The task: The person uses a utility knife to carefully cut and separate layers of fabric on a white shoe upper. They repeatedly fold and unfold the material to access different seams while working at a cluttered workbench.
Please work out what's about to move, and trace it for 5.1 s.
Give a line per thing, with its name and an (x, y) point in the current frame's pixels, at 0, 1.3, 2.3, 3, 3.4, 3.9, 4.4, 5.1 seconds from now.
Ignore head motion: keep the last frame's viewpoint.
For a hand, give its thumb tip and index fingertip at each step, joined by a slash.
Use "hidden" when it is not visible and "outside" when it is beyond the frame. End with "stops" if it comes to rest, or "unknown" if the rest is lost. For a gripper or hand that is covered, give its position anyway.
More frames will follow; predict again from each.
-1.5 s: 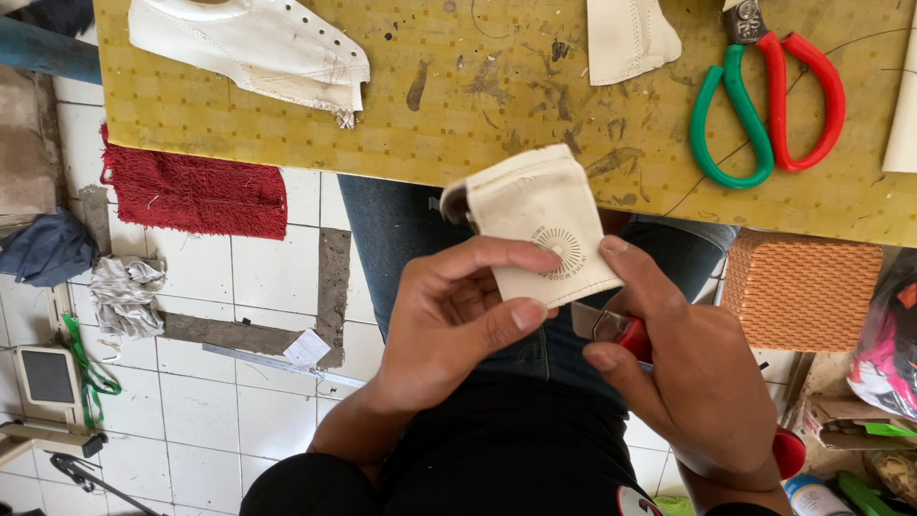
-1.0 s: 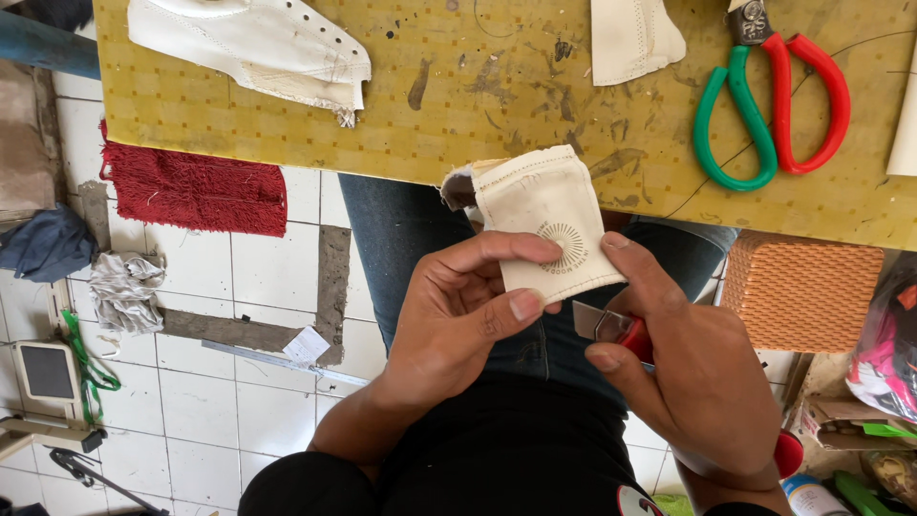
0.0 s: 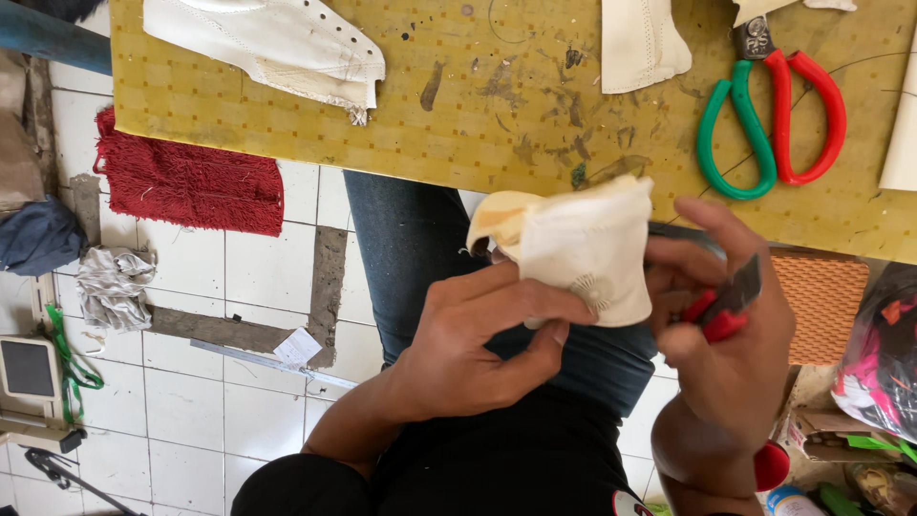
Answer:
white shoe upper piece with round logo: (576, 252) (573, 283) (589, 282) (588, 307) (590, 310) (583, 320) (578, 311) (582, 306)
red utility knife: (722, 305) (651, 313) (653, 327) (660, 340) (656, 328) (656, 324) (670, 313) (680, 278)
left hand: (558, 314)/(585, 317) (522, 316)/(533, 326) (569, 307)/(565, 300) (586, 311)/(578, 300) (578, 316)/(569, 319) (584, 299)/(592, 274) (573, 302)/(591, 270) (578, 278)/(596, 281)
right hand: (673, 337)/(691, 210) (582, 290)/(587, 256) (589, 275)/(600, 256) (605, 280)/(605, 266) (591, 278)/(610, 248) (585, 278)/(593, 257) (607, 288)/(595, 271) (588, 327)/(627, 274)

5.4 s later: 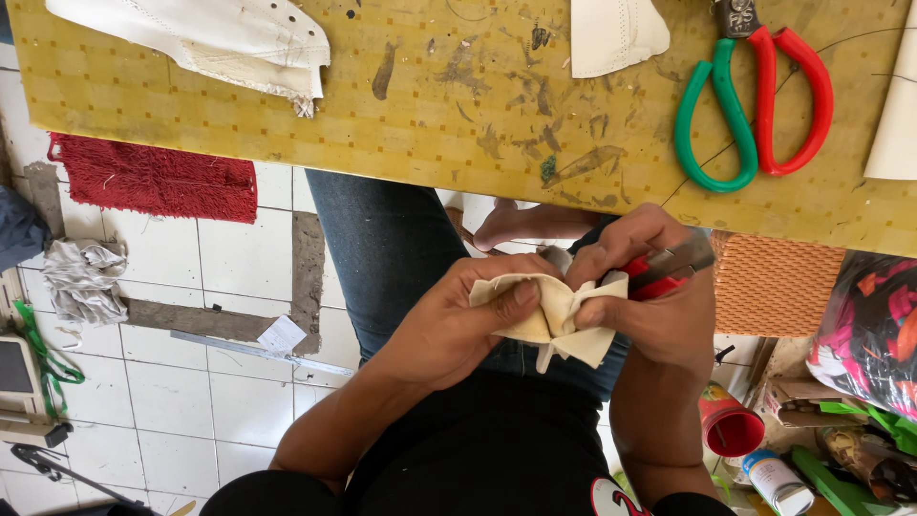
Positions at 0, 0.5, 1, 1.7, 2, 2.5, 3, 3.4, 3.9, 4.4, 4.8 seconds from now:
white shoe upper piece with round logo: (553, 311) (557, 292) (565, 298) (569, 306) (569, 304) (569, 310) (574, 310) (570, 304) (564, 285) (561, 284) (561, 266)
red utility knife: (661, 272) (664, 304) (668, 287) (661, 300) (659, 296) (658, 292) (669, 294) (663, 298) (658, 270) (649, 327) (655, 317)
left hand: (537, 289)/(562, 289) (559, 303)/(540, 294) (558, 311)/(543, 308) (560, 313)/(549, 309) (564, 325)/(553, 314) (562, 332)/(532, 322) (559, 320)/(531, 316) (553, 312)/(528, 312) (545, 298)/(521, 288) (537, 312)/(510, 311) (571, 311)/(552, 294)
right hand: (572, 317)/(608, 264) (569, 303)/(613, 280) (600, 295)/(658, 270) (579, 330)/(636, 276) (577, 323)/(636, 276) (583, 321)/(636, 281) (590, 316)/(652, 281) (586, 310)/(650, 285) (583, 283)/(643, 232) (573, 282)/(673, 293) (586, 272)/(627, 249)

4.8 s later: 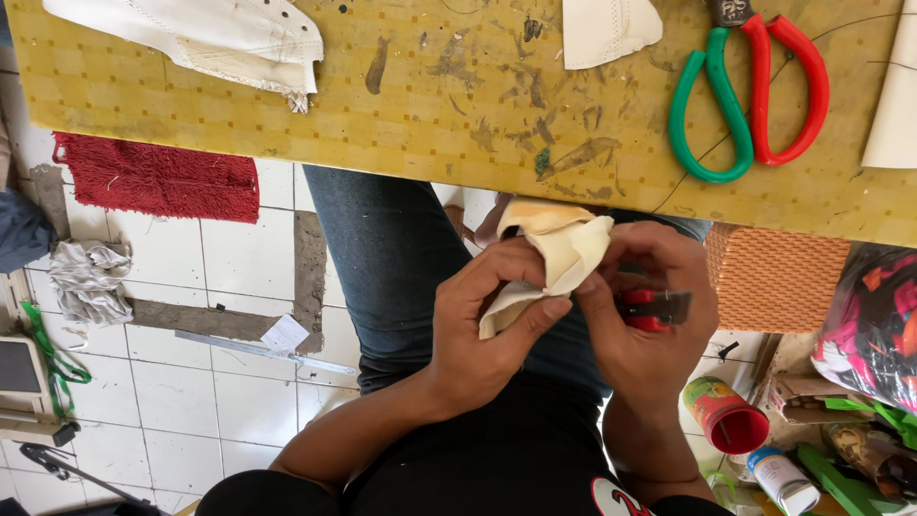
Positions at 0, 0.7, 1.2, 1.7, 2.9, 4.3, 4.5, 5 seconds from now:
white shoe upper piece with round logo: (556, 258) (557, 276) (551, 286) (549, 290) (553, 289) (563, 294) (562, 312) (562, 300)
red utility knife: (651, 308) (644, 324) (597, 354) (591, 346) (593, 345) (656, 308) (654, 303) (646, 293)
left hand: (566, 302)/(547, 286) (552, 305)/(548, 291) (552, 310)/(546, 299) (546, 315)/(545, 303) (548, 310)/(549, 301) (558, 313)/(556, 310) (567, 327)/(564, 323) (570, 334)/(573, 322)
right hand: (581, 264)/(622, 241) (578, 308)/(588, 286) (609, 366)/(566, 301) (603, 357)/(567, 302) (602, 354)/(569, 305) (593, 297)/(633, 259) (584, 323)/(561, 272) (586, 318)/(583, 303)

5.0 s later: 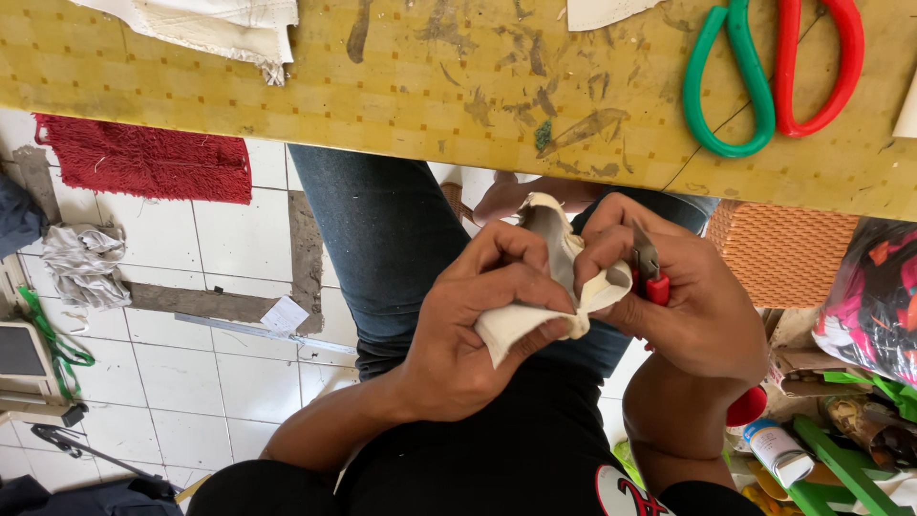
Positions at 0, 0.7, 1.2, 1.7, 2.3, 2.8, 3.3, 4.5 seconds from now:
white shoe upper piece with round logo: (562, 287) (545, 264) (552, 267) (554, 265) (559, 261) (556, 261) (568, 274) (578, 284)
red utility knife: (652, 278) (639, 359) (606, 342) (601, 342) (606, 337) (603, 336) (638, 326) (672, 277)
left hand: (570, 325)/(572, 312) (559, 319)/(547, 322) (568, 326)/(554, 325) (563, 332)/(554, 326) (573, 314)/(553, 324) (574, 316)/(564, 319) (567, 310)/(559, 295) (586, 330)/(579, 313)
right hand: (586, 305)/(584, 289) (654, 371)/(620, 355) (608, 348)/(595, 324) (607, 344)/(596, 329) (612, 342)/(597, 322) (611, 340)/(601, 316) (634, 335)/(594, 291) (590, 286)/(648, 237)

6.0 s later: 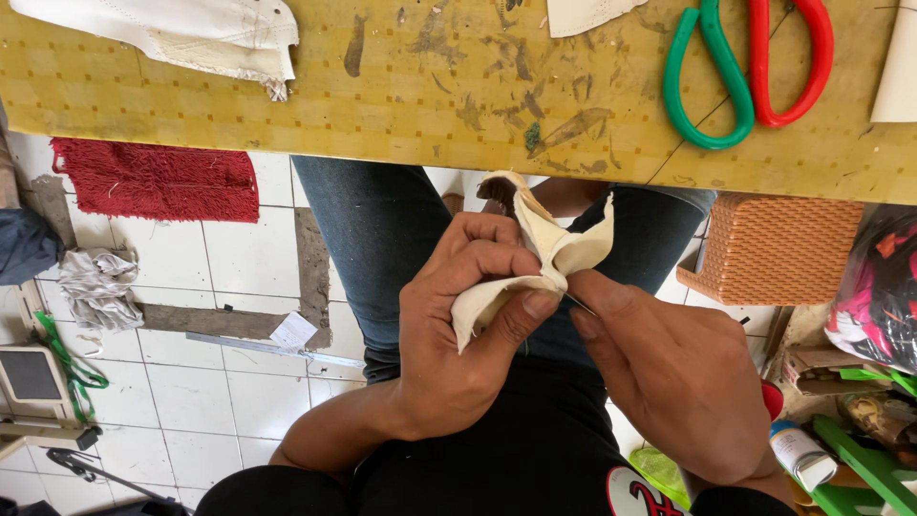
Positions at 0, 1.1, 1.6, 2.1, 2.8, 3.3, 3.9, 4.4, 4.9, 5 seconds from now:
white shoe upper piece with round logo: (545, 264) (549, 257) (575, 284) (583, 285) (592, 291) (588, 304) (557, 271) (559, 268) (537, 261) (537, 260)
red utility knife: (585, 308) (586, 301) (678, 268) (698, 271) (674, 252) (660, 273) (617, 308) (588, 332) (575, 322) (573, 319)
left hand: (551, 291)/(540, 275) (551, 278)/(545, 267) (571, 293)/(565, 283) (591, 321)/(584, 297) (600, 331)/(583, 307) (582, 331)/(562, 314) (553, 312)/(539, 300) (559, 320)/(541, 311) (555, 316)/(534, 307) (554, 314)/(535, 309)
right hand: (582, 318)/(575, 282) (587, 316)/(578, 274) (593, 286)/(622, 210) (612, 264)/(672, 241) (594, 260)/(644, 220) (633, 302)/(649, 226) (611, 353)/(597, 306) (601, 349)/(595, 317) (609, 331)/(578, 301) (607, 331)/(575, 299)

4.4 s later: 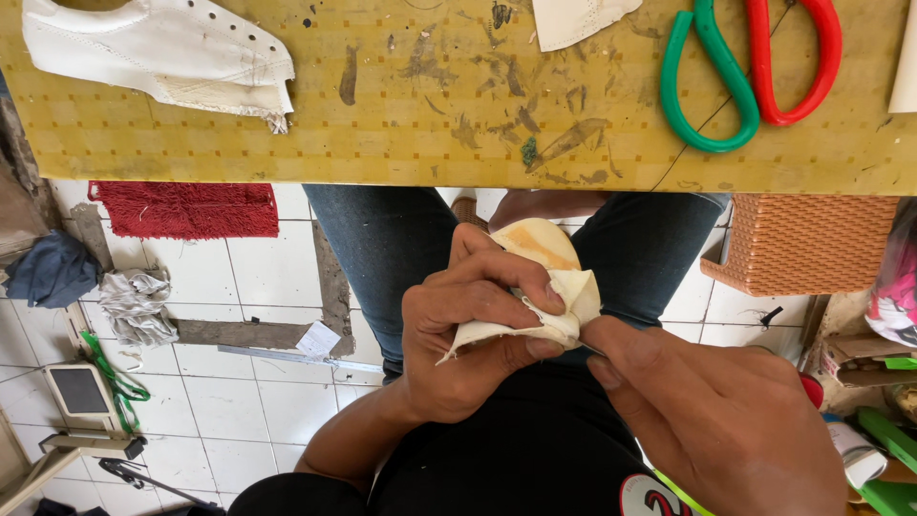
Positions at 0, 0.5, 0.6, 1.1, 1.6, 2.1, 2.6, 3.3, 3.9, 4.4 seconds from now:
white shoe upper piece with round logo: (556, 290) (534, 283) (534, 282) (569, 323) (555, 302) (563, 298) (567, 294) (541, 289) (545, 286) (561, 294)
red utility knife: (593, 348) (578, 340) (576, 337) (664, 307) (665, 291) (668, 287) (669, 272) (654, 296) (650, 277) (666, 277)
left hand: (559, 343)/(539, 334) (554, 338)/(532, 330) (553, 336)/(534, 333) (567, 352)/(562, 322) (569, 328)/(544, 288) (553, 305)/(534, 240) (554, 283)/(556, 207) (557, 317)/(505, 238) (572, 314)/(535, 250) (575, 318)/(556, 277)
right hand: (608, 365)/(599, 334) (613, 348)/(579, 320) (612, 347)/(576, 317) (582, 355)/(549, 244) (581, 315)/(602, 256) (582, 305)/(631, 265) (599, 283)/(641, 248) (592, 304)/(649, 261) (601, 282)/(635, 230) (589, 313)/(638, 260)

